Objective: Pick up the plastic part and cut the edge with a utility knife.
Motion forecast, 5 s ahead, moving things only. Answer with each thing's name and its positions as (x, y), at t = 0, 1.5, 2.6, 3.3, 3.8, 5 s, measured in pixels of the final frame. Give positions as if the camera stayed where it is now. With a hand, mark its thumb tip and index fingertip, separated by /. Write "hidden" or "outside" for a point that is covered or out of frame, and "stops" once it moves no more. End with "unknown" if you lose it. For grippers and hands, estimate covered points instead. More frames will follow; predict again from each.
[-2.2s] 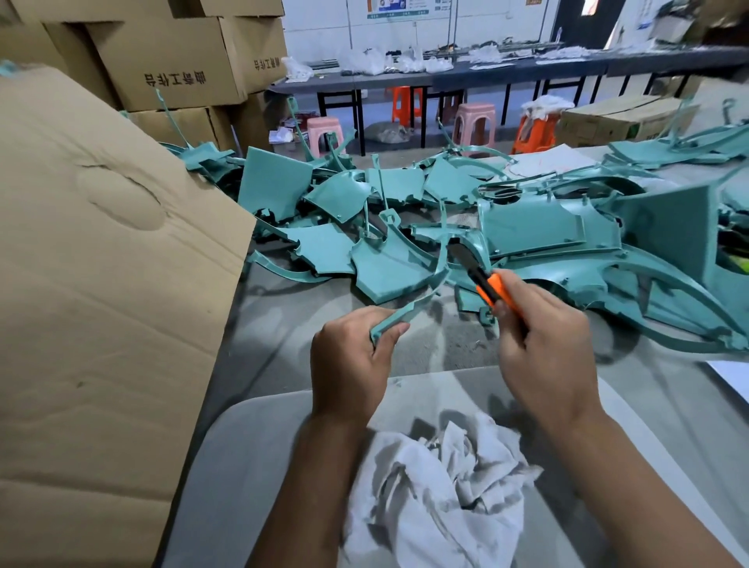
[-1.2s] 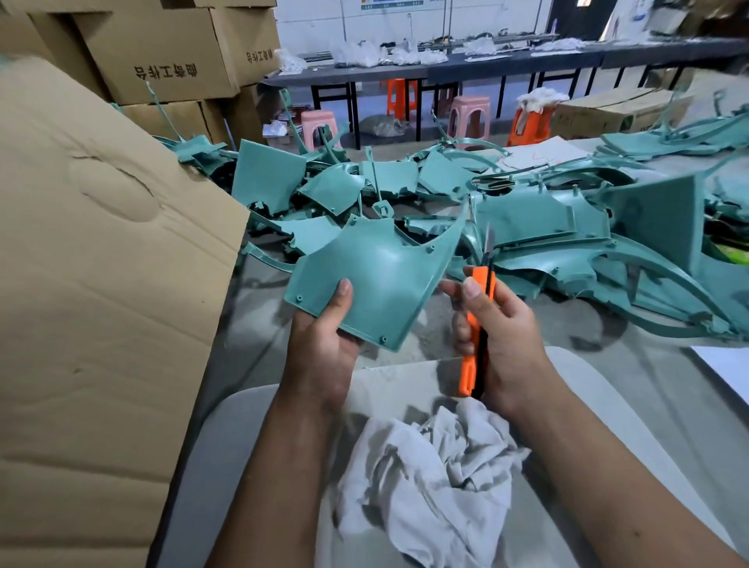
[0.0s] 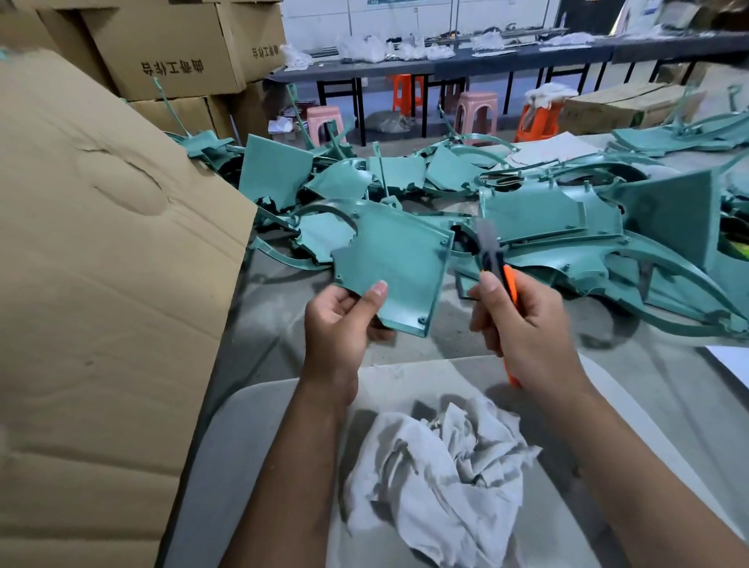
orange utility knife: (503, 293) (457, 319) (521, 287) (499, 296) (446, 332) (505, 297)
teal plastic part with curved arm: (396, 267) (381, 269) (384, 275) (375, 278) (389, 252) (410, 272)
left hand: (381, 289)/(380, 288) (346, 283)/(361, 271) (350, 291)/(363, 277) (343, 296)/(350, 276) (373, 280)/(376, 278) (380, 293)/(389, 282)
right hand: (480, 277)/(475, 305) (433, 312)/(450, 330) (495, 277)/(512, 316) (471, 290)/(490, 325) (426, 327)/(444, 349) (484, 289)/(504, 324)

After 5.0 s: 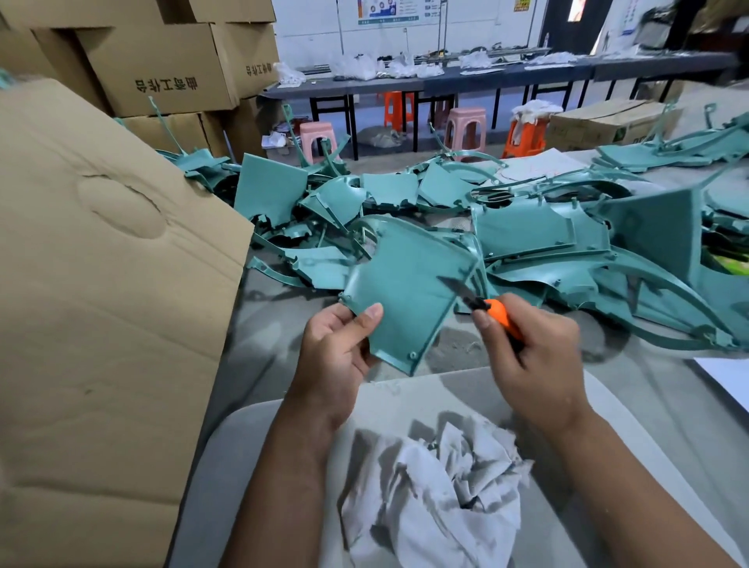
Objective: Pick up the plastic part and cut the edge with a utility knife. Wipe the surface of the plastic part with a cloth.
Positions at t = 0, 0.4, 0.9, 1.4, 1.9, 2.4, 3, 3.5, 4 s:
orange utility knife: (500, 314) (518, 305) (484, 326) (544, 303) (543, 367) stops
white cloth: (435, 492) (435, 492) (435, 492) (435, 492) (435, 492) (420, 371) (444, 313) (459, 304) (435, 314)
teal plastic part with curved arm: (407, 290) (378, 331) (387, 366) (379, 346) (341, 321) (344, 319) (384, 318) (394, 292) (375, 292)
left hand: (377, 311)/(386, 300) (348, 327)/(362, 304) (353, 310)/(350, 349) (346, 318)/(312, 350) (307, 307)/(282, 341) (309, 307)/(289, 345) (359, 298)/(355, 330) (394, 327)/(380, 312) (370, 322)/(367, 309)
right hand: (479, 307)/(500, 340) (499, 298)/(514, 334) (463, 320)/(477, 347) (533, 291)/(554, 327) (417, 432)/(402, 403) (440, 348)/(424, 327) (443, 313)/(445, 327) (469, 298)/(465, 319) (423, 322)/(418, 328)

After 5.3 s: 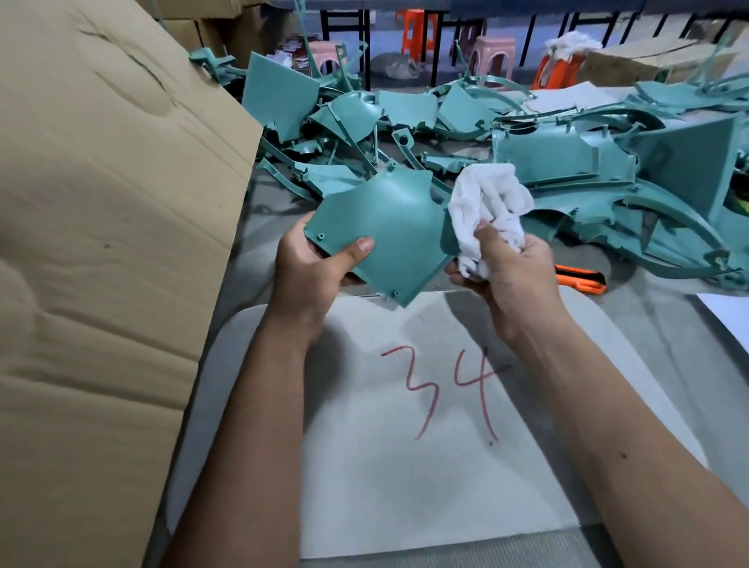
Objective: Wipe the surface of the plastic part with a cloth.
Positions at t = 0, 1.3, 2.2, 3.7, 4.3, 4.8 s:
white cloth: (487, 213) (440, 288) (445, 369) (512, 205) (487, 209) (483, 207)
teal plastic part with curved arm: (386, 232) (384, 266) (346, 268) (482, 236) (406, 267) (394, 241)
left hand: (369, 245)/(353, 217) (352, 214)/(370, 251) (312, 221)/(333, 244) (420, 257)/(437, 227) (396, 252)/(396, 239) (370, 227)/(373, 215)
right hand: (473, 222)/(466, 225) (415, 285)/(418, 313) (446, 375)/(442, 379) (503, 231)/(522, 238) (449, 247)/(451, 251) (467, 234)/(468, 204)

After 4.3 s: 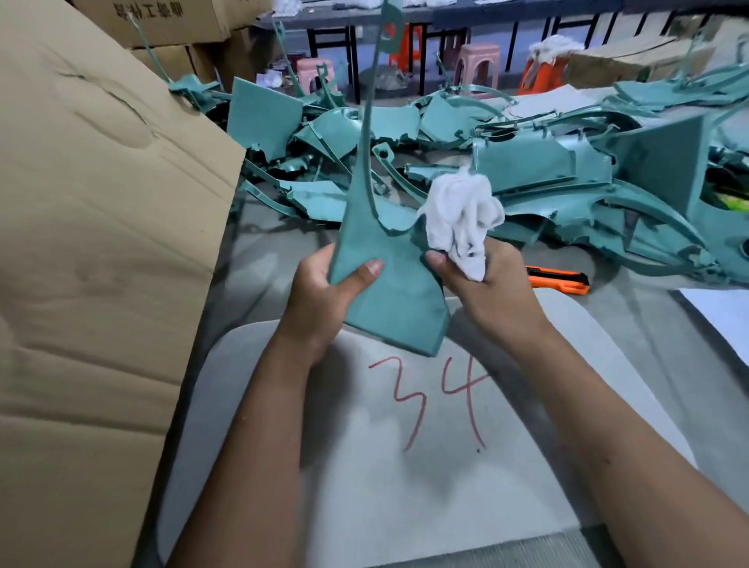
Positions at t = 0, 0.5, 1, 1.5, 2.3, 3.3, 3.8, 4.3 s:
white cloth: (462, 219) (460, 216) (445, 237) (447, 233) (458, 220) (453, 250) (443, 260) (519, 219)
teal plastic part with curved arm: (389, 279) (376, 254) (391, 269) (388, 255) (390, 249) (394, 221) (388, 215) (423, 236)
left hand: (378, 265)/(378, 252) (351, 242)/(354, 229) (376, 251)/(375, 236) (366, 241)/(366, 227) (361, 237)/(364, 220) (371, 239)/(355, 224) (367, 235)/(360, 220) (391, 247)/(387, 227)
right hand: (429, 257)/(430, 262) (447, 243)/(445, 214) (422, 258)/(418, 259) (433, 257)/(434, 253) (447, 234)/(445, 256) (437, 234)/(394, 243) (418, 250)/(399, 247) (484, 215)/(463, 210)

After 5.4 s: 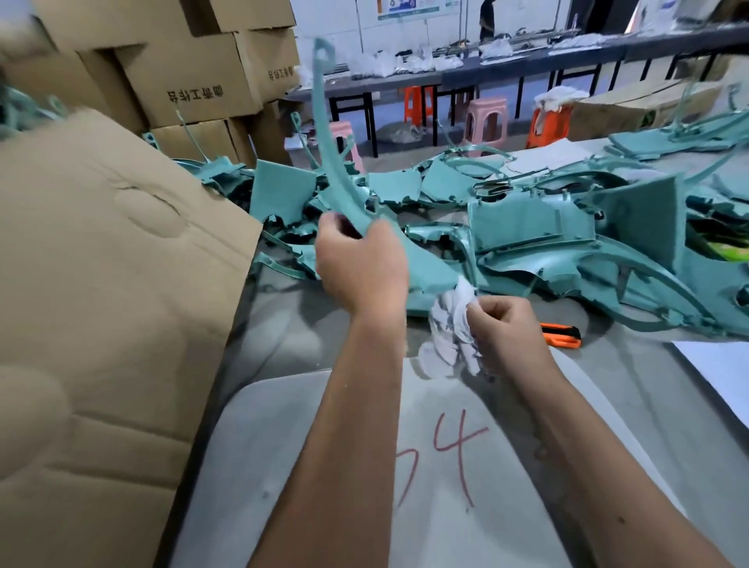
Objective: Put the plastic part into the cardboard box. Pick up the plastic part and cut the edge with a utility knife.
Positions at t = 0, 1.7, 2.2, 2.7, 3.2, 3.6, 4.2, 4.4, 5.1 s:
orange utility knife: (555, 335) (555, 335) (555, 335) (555, 335) (555, 335) (555, 335) (555, 335) (555, 335) (475, 317)
white cloth: (452, 328) hidden (443, 453) stops
teal plastic part with curved arm: hidden hidden (383, 276) (424, 255) (451, 247) (406, 242) (346, 274) (360, 287) (389, 335)
teal plastic part with curved arm: hidden hidden hidden hidden (463, 154) (484, 195) (446, 238) (475, 227) (456, 253)

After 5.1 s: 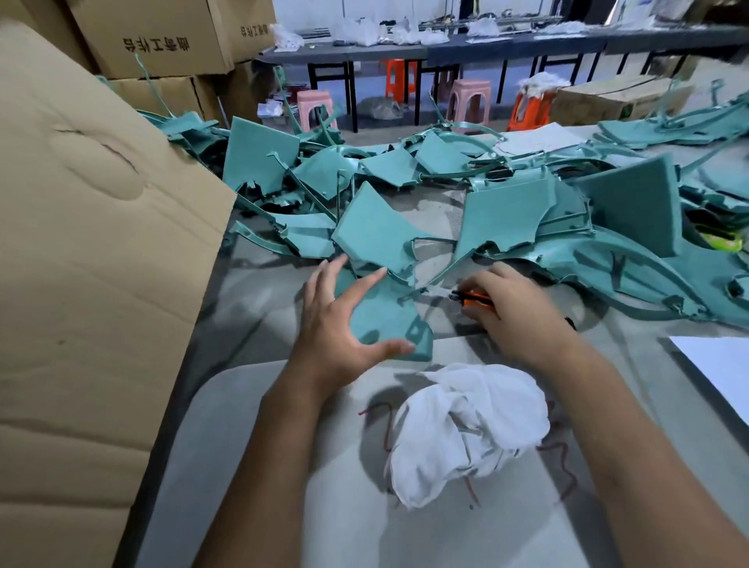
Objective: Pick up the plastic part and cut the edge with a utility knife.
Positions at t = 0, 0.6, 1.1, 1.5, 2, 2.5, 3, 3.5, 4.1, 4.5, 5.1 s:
orange utility knife: (486, 302) (476, 278) (469, 271) (448, 281) (474, 273) (457, 278) (426, 288) (469, 267) (411, 293) (411, 310) (445, 281)
teal plastic part with curved arm: (384, 319) (370, 293) (378, 287) (382, 280) (335, 233) (379, 294) (350, 264) (358, 270) (346, 255) (334, 250) (331, 238)
left hand: (416, 346)/(386, 271) (375, 302)/(355, 279) (345, 298)/(307, 267) (364, 282)/(347, 285) (325, 290)/(330, 296) (367, 300)/(318, 272) (330, 279)/(316, 276) (334, 284)/(336, 271) (326, 273)/(313, 262) (319, 271)/(300, 263) (323, 266)/(301, 257)
right hand: (465, 306)/(463, 291) (470, 271)/(468, 253) (465, 268)/(474, 266) (445, 280)/(451, 274) (454, 266)/(463, 255) (438, 280)/(455, 271) (430, 288)/(433, 276) (468, 261)/(476, 264) (419, 287)/(434, 303) (410, 300)/(426, 318) (448, 269)/(469, 300)

